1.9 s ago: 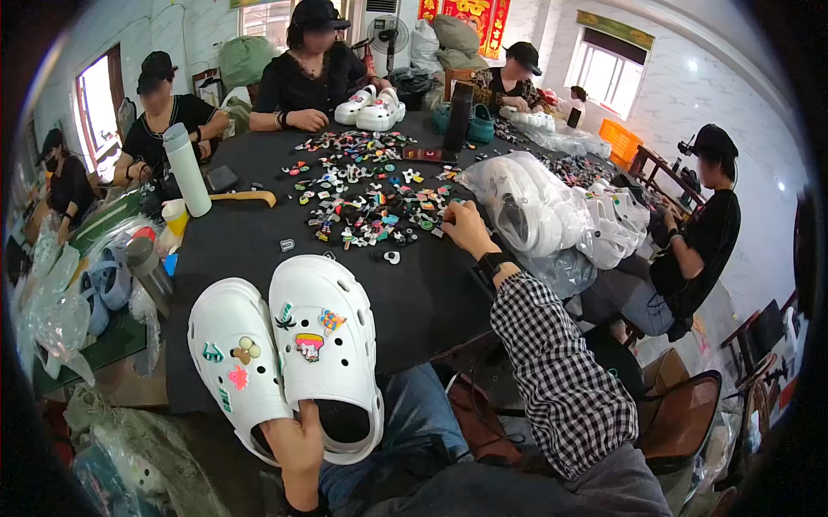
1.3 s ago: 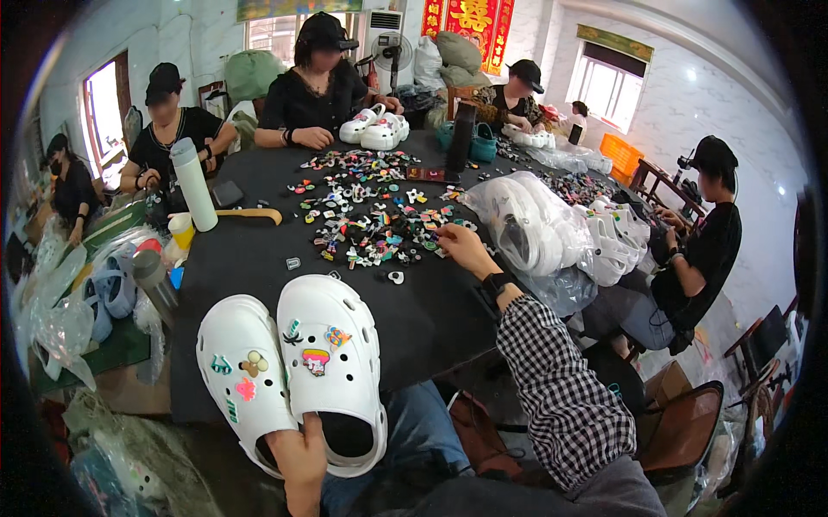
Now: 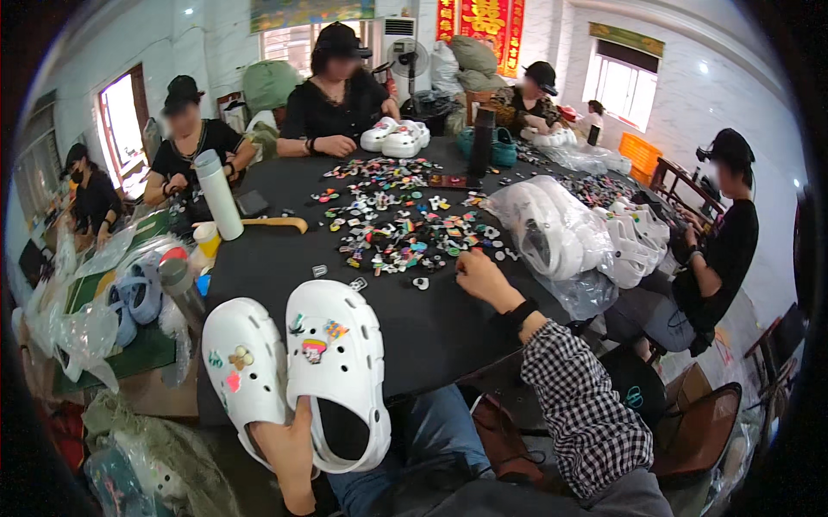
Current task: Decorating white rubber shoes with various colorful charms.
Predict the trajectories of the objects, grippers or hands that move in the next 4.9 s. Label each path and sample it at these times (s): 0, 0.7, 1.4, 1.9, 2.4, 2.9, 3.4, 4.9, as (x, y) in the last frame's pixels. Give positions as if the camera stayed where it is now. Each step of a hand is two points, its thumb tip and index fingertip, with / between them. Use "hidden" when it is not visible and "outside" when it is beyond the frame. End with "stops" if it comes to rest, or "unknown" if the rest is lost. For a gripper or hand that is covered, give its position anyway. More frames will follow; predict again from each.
right hand: (461, 274)/(461, 265) (455, 276)/(454, 266) (440, 262)/(441, 252) (428, 259)/(434, 248) (431, 255)/(425, 255) (436, 257)/(429, 254) (439, 258)/(440, 252) (415, 271)/(417, 267)

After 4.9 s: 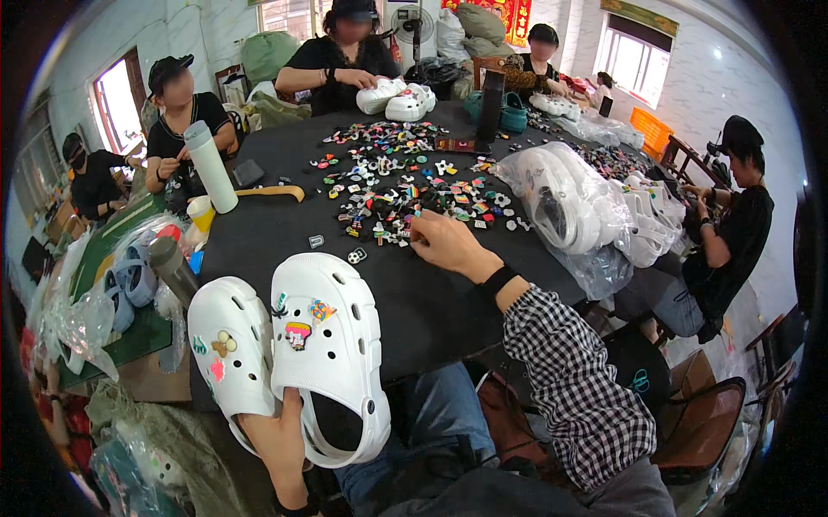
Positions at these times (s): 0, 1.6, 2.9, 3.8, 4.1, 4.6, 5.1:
white clog with flower and pink charms: (234, 355) (229, 354) (231, 358) (254, 351) (254, 351) (254, 359) (254, 359)
left hand: (287, 388)/(254, 368) (283, 389)/(254, 370) (279, 392)/(257, 372) (292, 388)/(263, 368) (247, 394)/(230, 375) (350, 424)/(341, 379) (341, 387)/(328, 356)
right hand: (417, 241)/(419, 236) (401, 227)/(395, 224) (463, 299)/(439, 284) (369, 411)/(346, 395) (364, 406)/(345, 395) (369, 424)/(357, 407) (407, 372)/(398, 357)

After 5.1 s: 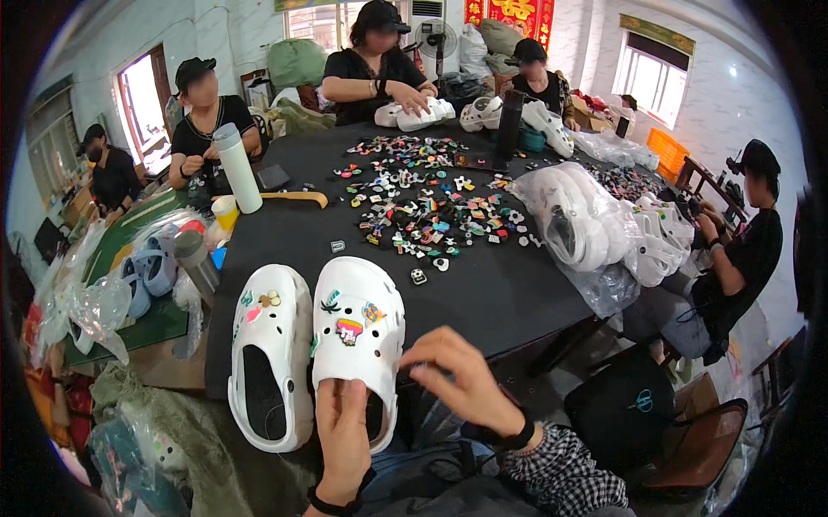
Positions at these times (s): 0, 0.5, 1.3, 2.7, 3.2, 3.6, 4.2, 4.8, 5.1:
white clog with palm and rainbow charms: (357, 346) (358, 355) (359, 357) (371, 349) (369, 351) (366, 351) (366, 347) (373, 347) (375, 346)
black and white ball charm: (418, 277) (418, 277) (425, 312) hidden hidden hidden hidden hidden hidden
black and white star charm: hidden hidden hidden hidden hidden (405, 253) (424, 241) (415, 364) (412, 369)
left hand: (355, 382)/(344, 354) (372, 415)/(348, 390) (379, 417)/(351, 392) (391, 402)/(373, 379) (390, 404)/(369, 380) (388, 403)/(368, 378) (382, 397)/(366, 374) (390, 395)/(380, 380) (394, 396)/(386, 383)
right hand: (418, 371)/(411, 356) (469, 253)/(467, 239) (428, 320)/(426, 307) (462, 237)/(459, 233) (412, 247)/(409, 238) (410, 251)/(404, 242) (427, 249)/(418, 245) (408, 375)/(410, 360) (409, 375)/(408, 356)

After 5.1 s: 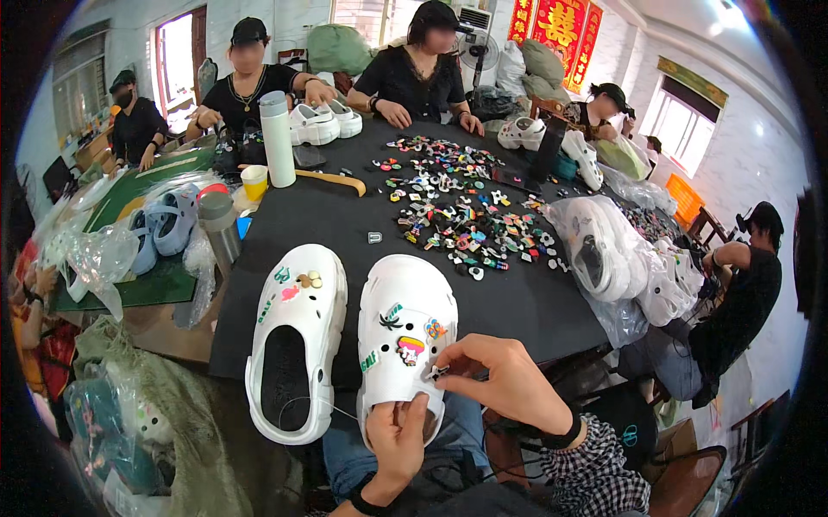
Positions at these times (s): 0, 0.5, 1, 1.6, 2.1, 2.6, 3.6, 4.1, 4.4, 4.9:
white clog with flower and pink charms: (296, 339) (296, 339) (296, 339) (296, 339) (296, 339) (296, 339) (300, 332) (307, 311) (300, 312) (285, 329)
white clog with palm and rainbow charms: (406, 344) (407, 345) (403, 345) (396, 343) (402, 341) (419, 335) (396, 326) stops
black and white star charm: (435, 372) (433, 374) (420, 368) (409, 350) (401, 335) (427, 301) stops
left hand: (421, 397)/(414, 383) (418, 396)/(417, 387) (410, 392)/(408, 384) (401, 394)/(388, 373) (426, 374)/(417, 345) (407, 347)/(400, 302) (301, 397)/(278, 358) (289, 372)/(281, 376) (296, 376)/(281, 392) (296, 403)/(279, 377)
right hand: (446, 378)/(446, 359) (439, 368)/(466, 267) (422, 371)/(438, 264) (418, 367)/(426, 262) (418, 336)/(406, 267) (407, 266)/(416, 250) (470, 223)/(458, 217) (502, 243)/(494, 244) (493, 263)/(488, 251) (495, 257)/(489, 243)

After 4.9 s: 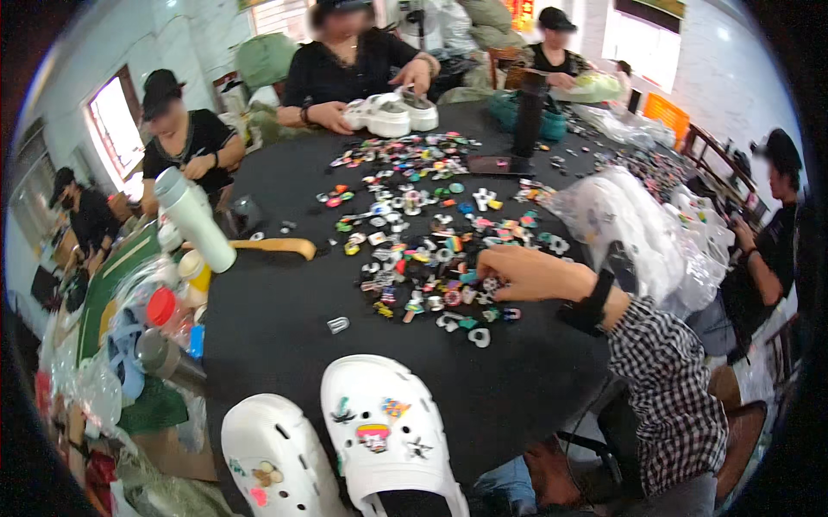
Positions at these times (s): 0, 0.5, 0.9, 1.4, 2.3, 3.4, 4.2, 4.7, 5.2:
white clog with flower and pink charms: (277, 465) (278, 471) (282, 469) (284, 465) (284, 464) (303, 469) (298, 471) (288, 481) (305, 494)
dark rectangular lettered charm: hidden hidden hidden hidden hidden hidden (424, 207) (456, 285) (473, 322)
left hand: outside/(291, 511) outside outside outside outside outside outside outside/(329, 508) outside/(330, 516)
right hand: (497, 293)/(486, 275) (439, 259)/(434, 253) (406, 264)/(404, 257) (434, 258)/(430, 260) (378, 271)/(371, 264) (434, 204)/(424, 205) (440, 213)/(427, 210) (451, 295)/(444, 286) (478, 337)/(471, 327)

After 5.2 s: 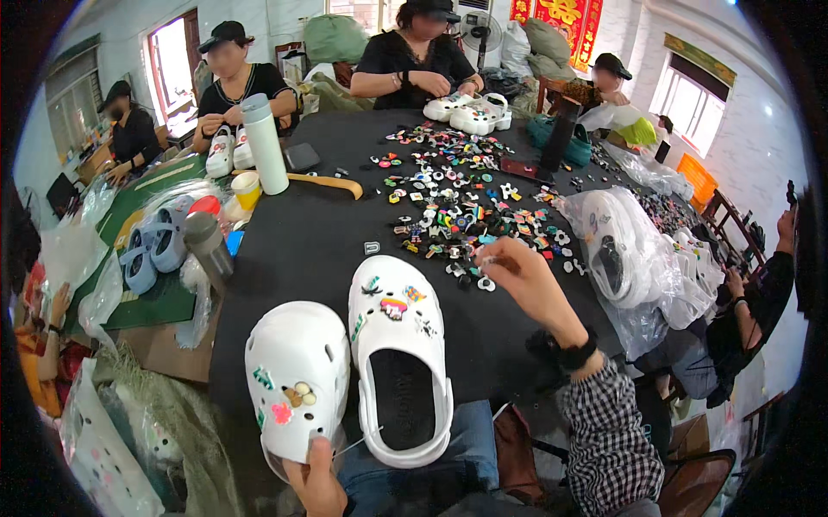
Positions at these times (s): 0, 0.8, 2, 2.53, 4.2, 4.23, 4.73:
white clog with flower and pink charms: (298, 385) (340, 393) (329, 391) (334, 390) (318, 416) stops
white clog with palm and rainbow charms: (400, 355) (431, 341) (417, 337) stops
dark rectangular lettered charm: (484, 258) hidden (357, 436) hidden (353, 417) stops
left hand: (320, 441)/(310, 420) (379, 431)/(362, 403) (330, 441)/(326, 413) (349, 444)/(341, 419) (374, 441)/(376, 434) (373, 441)/(375, 431) (372, 439)/(364, 417)
right hand: (485, 271)/(481, 263) (476, 395)/(475, 390) (366, 442)/(363, 426) (376, 447)/(356, 439) (374, 428)/(288, 384) (371, 427)/(287, 384) (370, 423)/(293, 389)

